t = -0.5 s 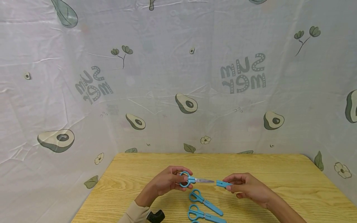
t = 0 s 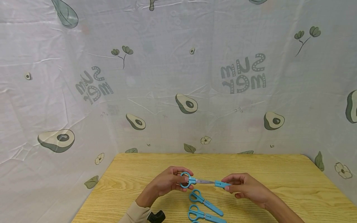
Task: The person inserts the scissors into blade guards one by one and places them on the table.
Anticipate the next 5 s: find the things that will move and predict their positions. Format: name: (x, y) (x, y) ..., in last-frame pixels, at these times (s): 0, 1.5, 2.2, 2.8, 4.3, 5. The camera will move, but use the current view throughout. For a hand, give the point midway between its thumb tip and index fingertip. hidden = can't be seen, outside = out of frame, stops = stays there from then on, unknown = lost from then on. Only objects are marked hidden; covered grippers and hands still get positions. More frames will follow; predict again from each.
blue-handled scissors: (195, 181) (200, 183) (201, 184) stops
blue plastic blade guard: (223, 185) (217, 186) (215, 187) (214, 187) (212, 187) (211, 188)
left hand: (195, 177) (200, 179) (202, 180) (202, 180) (204, 182) (204, 183)
right hand: (226, 184) (220, 185) (218, 186) (218, 186) (214, 185) (213, 186)

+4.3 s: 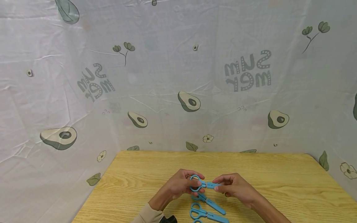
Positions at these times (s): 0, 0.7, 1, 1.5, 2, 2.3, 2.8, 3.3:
left hand: (206, 181) (206, 182) (206, 182) (206, 181) (206, 181) (205, 180) (201, 176) (197, 173)

